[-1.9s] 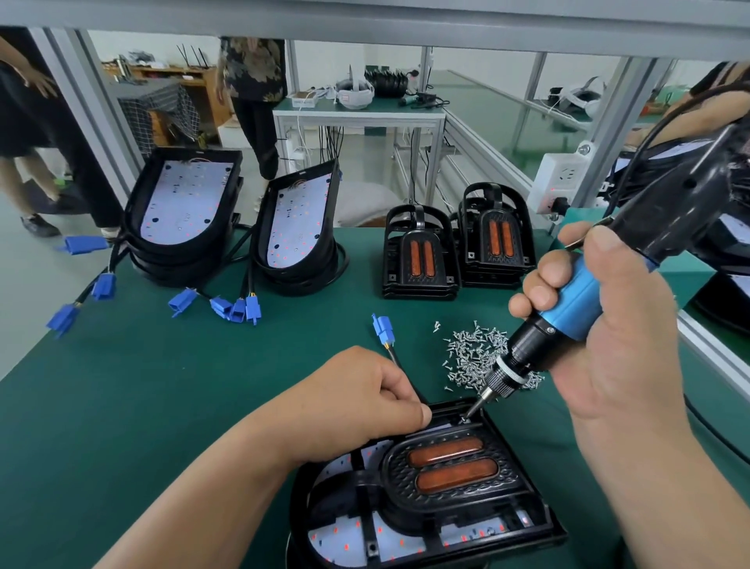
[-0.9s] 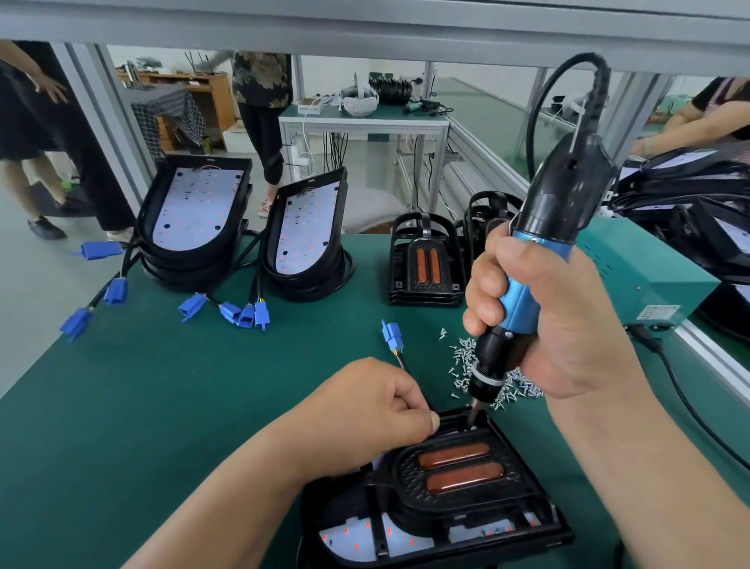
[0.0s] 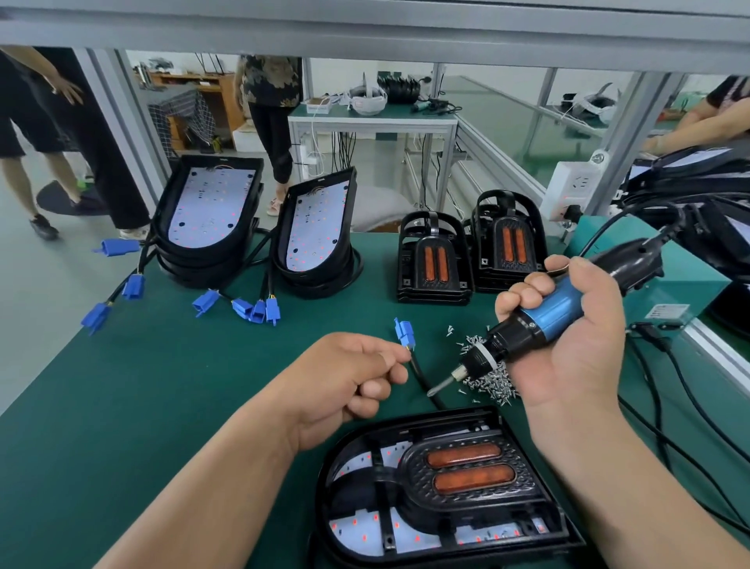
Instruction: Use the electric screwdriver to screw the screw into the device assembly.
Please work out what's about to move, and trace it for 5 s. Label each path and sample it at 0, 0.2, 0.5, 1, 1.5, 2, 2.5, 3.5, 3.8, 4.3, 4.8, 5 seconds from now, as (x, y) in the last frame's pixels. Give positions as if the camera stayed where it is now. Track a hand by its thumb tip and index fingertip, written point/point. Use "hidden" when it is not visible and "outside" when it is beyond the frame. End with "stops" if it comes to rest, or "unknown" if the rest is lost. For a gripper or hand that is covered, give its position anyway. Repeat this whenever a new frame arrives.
blue and black electric screwdriver: (557, 310) (559, 308) (564, 292) (560, 293) (555, 295) (542, 295) (549, 295) (481, 312) (467, 319) (454, 322) (502, 307) (550, 293)
small silver screw: hidden hidden hidden (418, 365) (419, 368) (418, 371) (413, 389) (371, 460) (364, 469) (357, 472) hidden hidden
left hand: (389, 365)/(405, 366) (403, 345)/(405, 365) (396, 359)/(411, 363) (411, 372)/(422, 368) (412, 379)/(421, 370) (408, 383)/(416, 370) (394, 390)/(400, 401) (397, 422)/(371, 446) (394, 423)/(377, 446) (391, 423)/(367, 441) (389, 420)/(378, 440) (372, 380)/(400, 379)
right hand: (558, 263)/(547, 267) (563, 262)/(553, 266) (571, 244)/(562, 252) (567, 246)/(561, 254) (561, 248)/(554, 256) (549, 243)/(539, 256) (558, 241)/(543, 256) (457, 273)/(451, 263) (436, 291)/(432, 270) (420, 306)/(418, 293) (488, 253)/(475, 240) (552, 243)/(540, 238)

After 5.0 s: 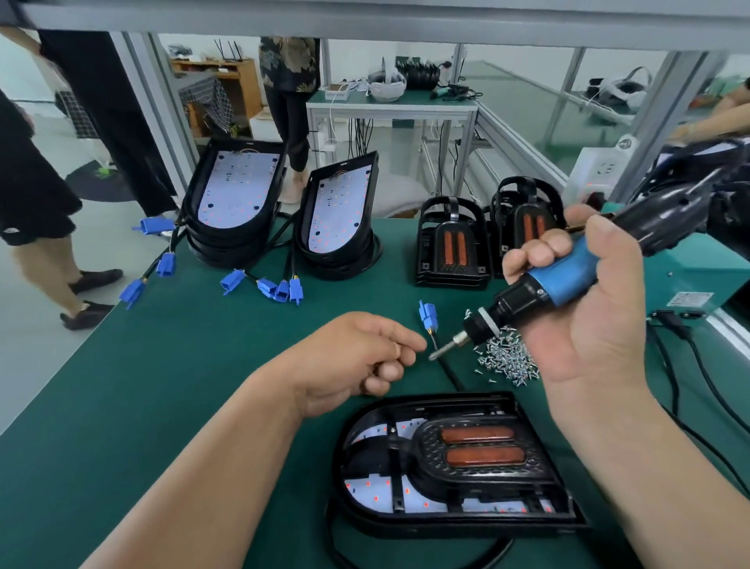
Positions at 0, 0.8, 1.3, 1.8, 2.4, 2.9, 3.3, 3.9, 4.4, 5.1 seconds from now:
blue and black electric screwdriver: (571, 275) (590, 281) (575, 285) (573, 288) (568, 289) (586, 292) (581, 302) (547, 319) (543, 323) (538, 339)
black lamp assembly with orange reflectors: (451, 463) (451, 463) (451, 463) (451, 463) (451, 463) (451, 463) (449, 464) (443, 407) stops
small silver screw: hidden (436, 350) (430, 358) (433, 359) (432, 358) (436, 364) (418, 413) (405, 462) (412, 444) (413, 453)
left hand: (391, 358)/(419, 358) (433, 362)/(443, 355) (429, 365)/(440, 357) (432, 366)/(440, 358) (428, 363)/(435, 356) (412, 354)/(413, 366) (432, 404)/(408, 410) (425, 361)/(405, 367) stops
right hand: (575, 225)/(563, 220) (601, 231)/(595, 236) (583, 237)/(576, 240) (580, 239)/(575, 244) (574, 240)/(570, 254) (601, 240)/(587, 255) (587, 246)/(571, 252) (542, 268)/(524, 266) (536, 270)/(524, 263) (500, 303)/(502, 274)

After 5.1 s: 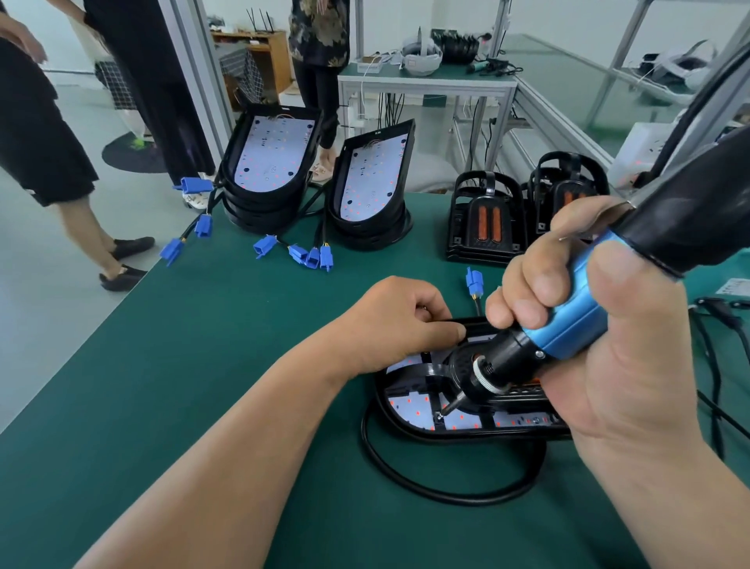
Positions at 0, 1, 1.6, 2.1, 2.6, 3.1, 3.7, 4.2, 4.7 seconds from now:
blue and black electric screwdriver: (589, 299) (622, 270) (643, 267) (621, 264) (613, 263) (606, 264) (599, 267) (683, 262) outside
black lamp assembly with orange reflectors: (471, 380) (478, 387) (475, 392) (479, 396) (479, 396) (479, 396) (479, 396) (480, 393) (480, 388)
small silver screw: hidden hidden hidden (469, 310) (461, 317) (462, 320) (460, 318) (503, 302) (568, 382)
left hand: (460, 333)/(439, 334) (467, 331)/(445, 337) (442, 306)/(452, 316) (455, 323)/(469, 319) (457, 325)/(464, 321) (455, 326)/(464, 319) (454, 323)/(464, 316) (476, 323)/(461, 338) (476, 330)/(466, 336)
right hand: (551, 261)/(554, 233) (637, 214)/(611, 209) (665, 212)/(651, 222) (660, 211)/(630, 230) (647, 210)/(621, 228) (654, 209)/(615, 228) (644, 220)/(608, 238) (740, 210)/(693, 230) outside

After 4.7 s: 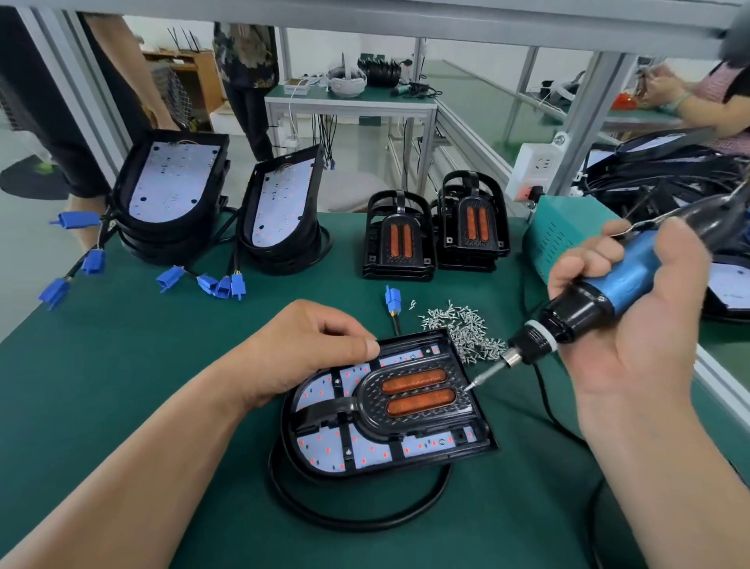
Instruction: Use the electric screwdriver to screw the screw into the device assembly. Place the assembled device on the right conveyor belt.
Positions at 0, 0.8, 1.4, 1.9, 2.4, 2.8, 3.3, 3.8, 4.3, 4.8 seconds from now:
blue and black electric screwdriver: (625, 277) (606, 294) (607, 316) (605, 314) (606, 284) (573, 303) (542, 316) (547, 322) (555, 316) (555, 316)
black lamp assembly with orange reflectors: (388, 406) (387, 406) (389, 409) (388, 410) (386, 410) (383, 409) (382, 410) (375, 408) (360, 374) (363, 351)
small silver screw: (466, 388) (465, 434) (469, 439) (467, 442) hidden hidden hidden hidden hidden hidden
left hand: (377, 349)/(374, 354) (378, 349)/(375, 354) (380, 348)/(374, 357) (383, 348)/(375, 355) (381, 349)/(373, 357) (379, 348)/(375, 356) (378, 354)/(376, 351) (375, 354)/(363, 363) (354, 324)/(346, 348) (352, 310)/(349, 334)
right hand: (652, 221)/(610, 232) (619, 238)/(575, 237) (602, 274)/(551, 256) (592, 286)/(557, 276) (631, 225)/(582, 249) (565, 255)/(549, 282) (517, 297)/(549, 322) (536, 283)/(560, 270) (447, 311)/(449, 317) (437, 327)/(446, 330)

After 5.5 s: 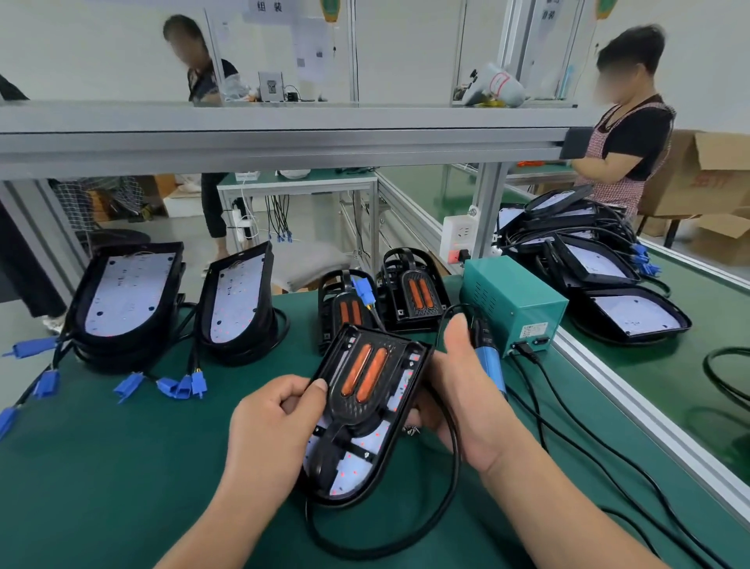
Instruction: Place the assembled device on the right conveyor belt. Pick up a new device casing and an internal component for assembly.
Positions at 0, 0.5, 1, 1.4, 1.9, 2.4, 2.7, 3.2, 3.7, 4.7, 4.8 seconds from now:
black lamp assembly with orange reflectors: (359, 413) (422, 368) outside outside outside (665, 367) stops
black casing with white LED board: (236, 298) (236, 298) (236, 298) (236, 298) (236, 298) (236, 298) (236, 298) (236, 298) (233, 297) (301, 349) (297, 365)
left hand: (321, 382)/(324, 401) (294, 369)/(319, 398) (294, 373)/(316, 405) (298, 370)/(313, 402) (297, 370)/(311, 404) (300, 380)/(315, 400) (273, 384)/(287, 381) (275, 393)/(282, 379) (274, 401)/(284, 378) (243, 344)/(259, 379) (259, 360)/(275, 366)
right hand: (432, 318)/(369, 352) (477, 332)/(443, 327) outside outside outside outside (566, 340)/(561, 333) (309, 333)/(317, 349) (248, 293)/(275, 299) (328, 383)/(342, 391) (320, 395)/(340, 401)

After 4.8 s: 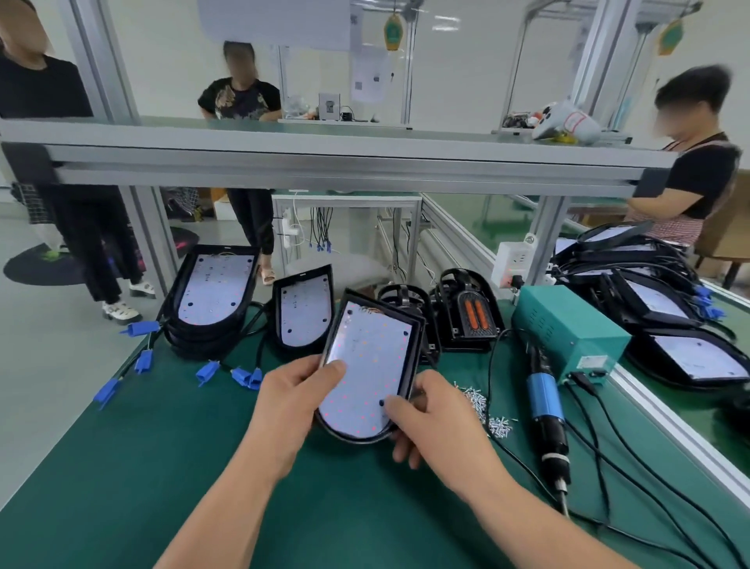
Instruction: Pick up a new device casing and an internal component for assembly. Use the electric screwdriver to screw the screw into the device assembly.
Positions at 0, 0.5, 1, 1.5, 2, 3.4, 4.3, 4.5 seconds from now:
blue and black electric screwdriver: (545, 395) (545, 395) (545, 395) (545, 395) (545, 395) (545, 395) (558, 387) (570, 367)
black casing with white LED board: (368, 370) (351, 475) (380, 483) (386, 477) (384, 484) (401, 505) (405, 524) (406, 530)
black insert frame with orange reflectors: (471, 307) (471, 307) (467, 306) (474, 299) (408, 398) (410, 493) (412, 514) (414, 519)
left hand: (343, 361)/(349, 368) (338, 443)/(300, 442) (368, 447)/(360, 454) (380, 425)/(362, 444) (336, 361)/(359, 409) (387, 449)/(390, 449) (409, 459)/(401, 466) (410, 459)/(395, 470)
right hand: (389, 400)/(405, 409) (488, 316)/(491, 317) (461, 316)/(488, 315) (476, 312)/(484, 292) (446, 433)/(420, 370) (459, 482)/(431, 442) (549, 389)/(557, 397) (562, 359)/(552, 358)

